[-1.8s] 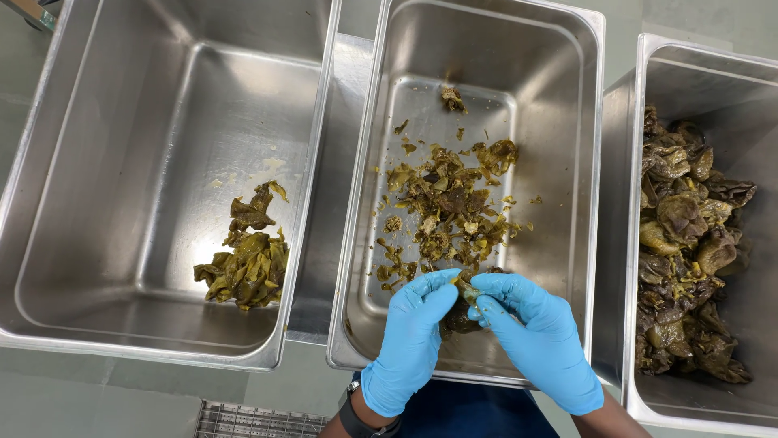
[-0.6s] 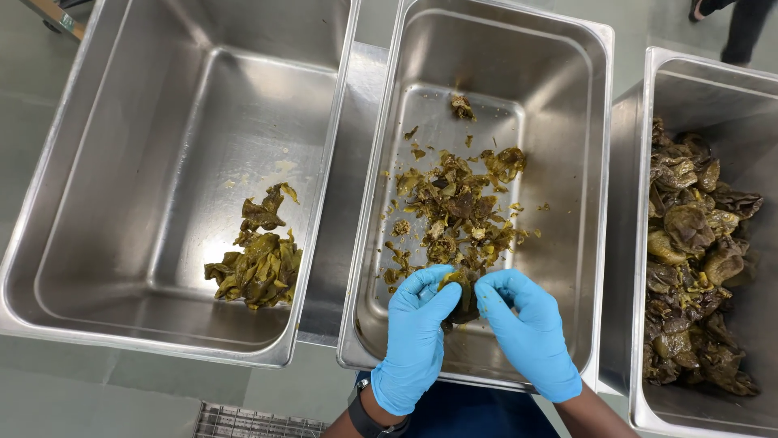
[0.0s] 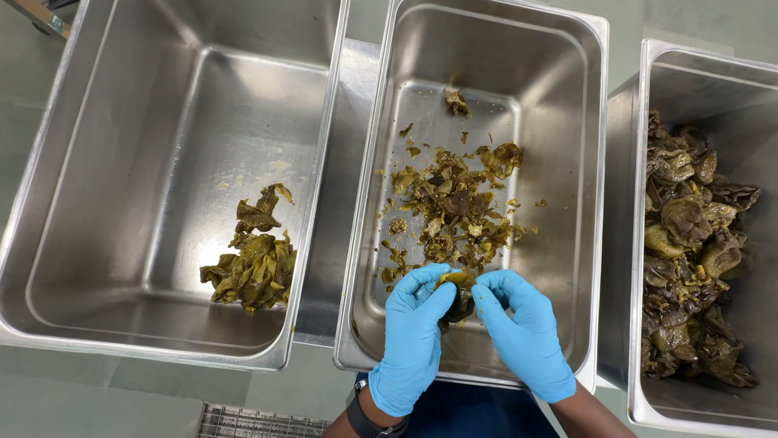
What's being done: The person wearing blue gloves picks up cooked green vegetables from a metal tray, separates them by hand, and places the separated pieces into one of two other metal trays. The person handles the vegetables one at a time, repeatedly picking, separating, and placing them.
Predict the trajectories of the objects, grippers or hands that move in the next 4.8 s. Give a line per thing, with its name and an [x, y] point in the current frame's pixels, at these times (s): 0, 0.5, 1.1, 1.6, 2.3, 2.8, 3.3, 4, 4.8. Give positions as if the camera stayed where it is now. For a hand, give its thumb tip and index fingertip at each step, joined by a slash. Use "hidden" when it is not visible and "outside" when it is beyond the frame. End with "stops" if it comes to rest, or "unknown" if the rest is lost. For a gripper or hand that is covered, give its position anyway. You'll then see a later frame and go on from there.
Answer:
cooked green pepper: [458, 297] [463, 297] [489, 334] [461, 292] [461, 298] [462, 300] [461, 300] [459, 300] [453, 295]
left hand: [447, 287]/[446, 268] [449, 294]/[445, 269] [437, 286]/[474, 277] [443, 312]/[469, 268] [440, 287]/[466, 270] [448, 288]/[465, 280] [451, 288]/[465, 283] [443, 290]/[455, 277] [451, 285]/[454, 275]
right hand: [476, 293]/[475, 288] [486, 304]/[482, 278] [505, 318]/[498, 302] [459, 317]/[459, 285] [468, 300]/[469, 284] [469, 302]/[472, 290] [469, 306]/[469, 294] [476, 300]/[471, 289] [464, 287]/[472, 275]

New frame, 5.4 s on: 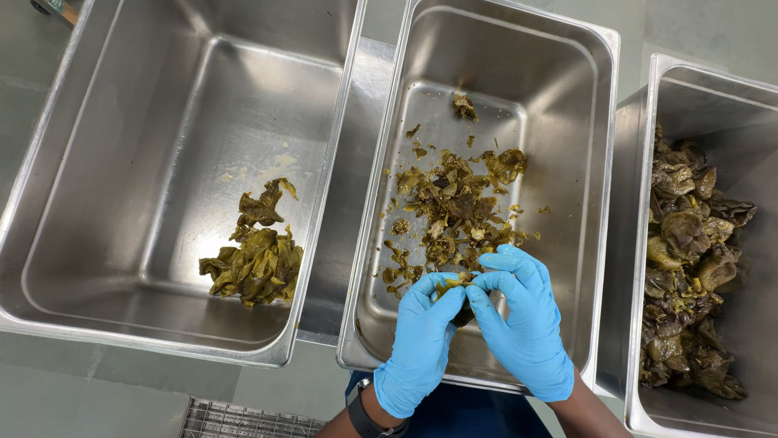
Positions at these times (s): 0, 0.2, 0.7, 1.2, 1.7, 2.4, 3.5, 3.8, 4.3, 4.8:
left hand: [456, 290]/[459, 282] [453, 289]/[457, 281] [457, 291]/[461, 281] [448, 290]/[461, 279] [450, 301]/[457, 269] [454, 291]/[456, 270] [451, 295]/[452, 271] [457, 300]/[452, 269] [462, 303]/[456, 271] [453, 297]/[446, 266]
right hand: [471, 291]/[480, 283] [477, 291]/[483, 283] [472, 294]/[482, 285] [481, 301]/[479, 290] [492, 294]/[493, 283] [497, 297]/[507, 287] [510, 290]/[513, 272] [495, 296]/[501, 273] [504, 277]/[497, 255] [486, 300]/[488, 282]

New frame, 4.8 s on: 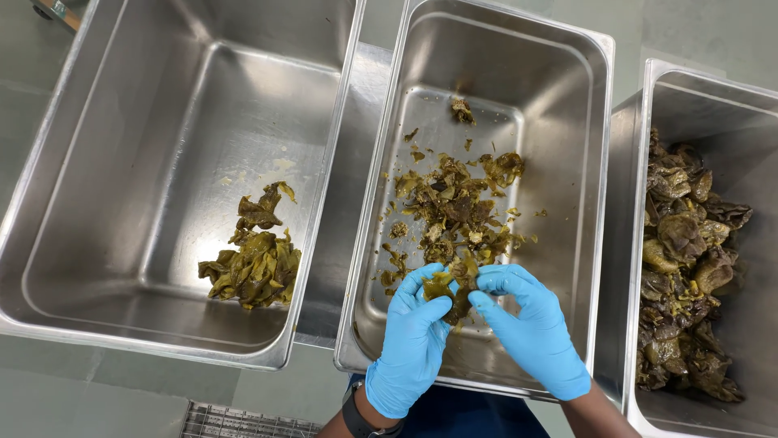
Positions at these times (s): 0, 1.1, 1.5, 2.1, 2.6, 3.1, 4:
cooked green pepper: [452, 292] [457, 299] [464, 303] [464, 303] [465, 302] [463, 303] [459, 305]
left hand: [444, 299]/[437, 268] [465, 309]/[455, 274] [470, 309]/[465, 279] [471, 303]/[475, 287] [468, 297]/[472, 284] [475, 301]/[481, 292] [460, 287]/[467, 281]
right hand: [476, 301]/[478, 283] [483, 296]/[471, 274] [486, 262]/[475, 249] [484, 297]/[459, 272] [484, 267]/[474, 263] [479, 266]/[467, 264] [504, 174]/[505, 150]

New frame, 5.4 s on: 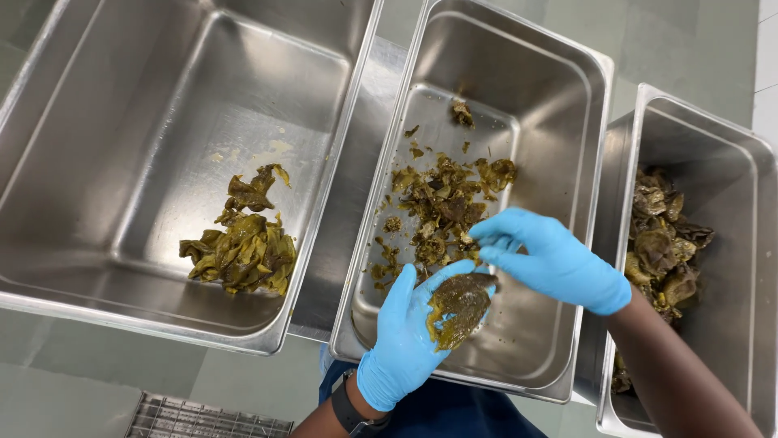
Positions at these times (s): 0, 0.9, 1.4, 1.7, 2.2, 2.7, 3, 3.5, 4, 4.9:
cooked green pepper: [458, 308] [448, 291] [453, 289] [458, 290] [461, 292] [461, 294] [457, 298] [456, 303] [458, 302] [453, 293]
left hand: [407, 266]/[469, 264] [405, 279]/[451, 255] [465, 317]/[456, 251] [468, 314]/[460, 258] [468, 312]/[462, 261] [463, 306]/[466, 265] [462, 308]/[465, 267] [461, 313]/[469, 271] [467, 316]/[481, 275] [458, 298]/[459, 266]
right hand: [483, 265]/[469, 247] [468, 307]/[468, 295] [475, 315]/[475, 291] [484, 294]/[484, 279] [479, 305]/[481, 269] [493, 283]/[489, 261] [465, 295]/[468, 266] [471, 297]/[465, 275] [473, 279]/[470, 266] [475, 279]/[479, 271]

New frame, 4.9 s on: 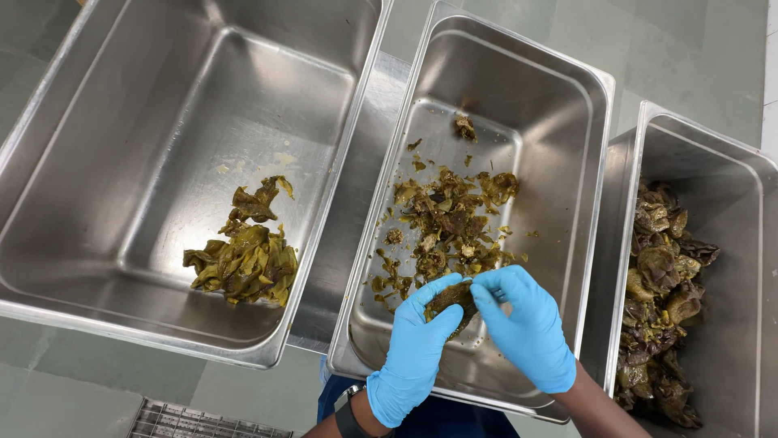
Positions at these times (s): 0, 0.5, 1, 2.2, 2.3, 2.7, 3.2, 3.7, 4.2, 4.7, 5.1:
cooked green pepper: [452, 305] [452, 302] [449, 299] [448, 302] [449, 301] [451, 301] [421, 341] [203, 196] [225, 163] [413, 255] [427, 276]
left hand: [457, 310]/[458, 278] [451, 305]/[452, 275] [444, 298]/[445, 268] [431, 291]/[444, 269] [431, 291]/[444, 267] [430, 293]/[445, 266] [321, 348]/[405, 281] [188, 171]/[199, 155] [216, 154]/[231, 143] [438, 318]/[443, 270] [398, 329]/[383, 267]
right hand: [474, 291]/[478, 283] [491, 287]/[489, 271] [503, 290]/[498, 270] [518, 249]/[502, 233] [515, 235]/[506, 219] [504, 219]/[494, 204] [483, 228]/[480, 196] [455, 246]/[460, 213] [433, 251]/[434, 226] [469, 249]/[412, 240] [510, 264]/[429, 247]

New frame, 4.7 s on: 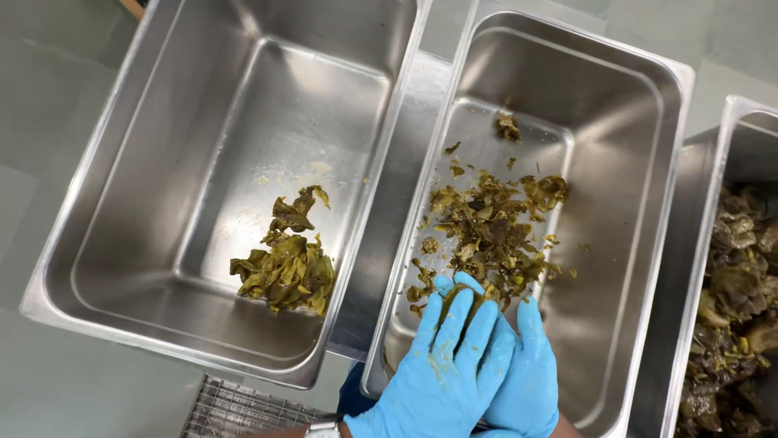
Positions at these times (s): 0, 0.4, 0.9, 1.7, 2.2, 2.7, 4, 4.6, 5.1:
cooked green pepper: [463, 304] [479, 327] [530, 354] [642, 397] [637, 395] [635, 396] [635, 388] [635, 390] [620, 389]
left hand: [492, 383]/[500, 330] [449, 408]/[432, 335] outside/[529, 363] outside/[606, 416] outside/[626, 415] outside/[610, 423] outside/[609, 420] outside/[616, 417] outside/[603, 415]
right hand: [530, 300]/[461, 281] [579, 318]/[481, 292] [652, 371]/[524, 313] outside/[635, 351] outside/[620, 357] outside/[619, 350] outside/[624, 344] outside/[621, 344] outside/[608, 355]

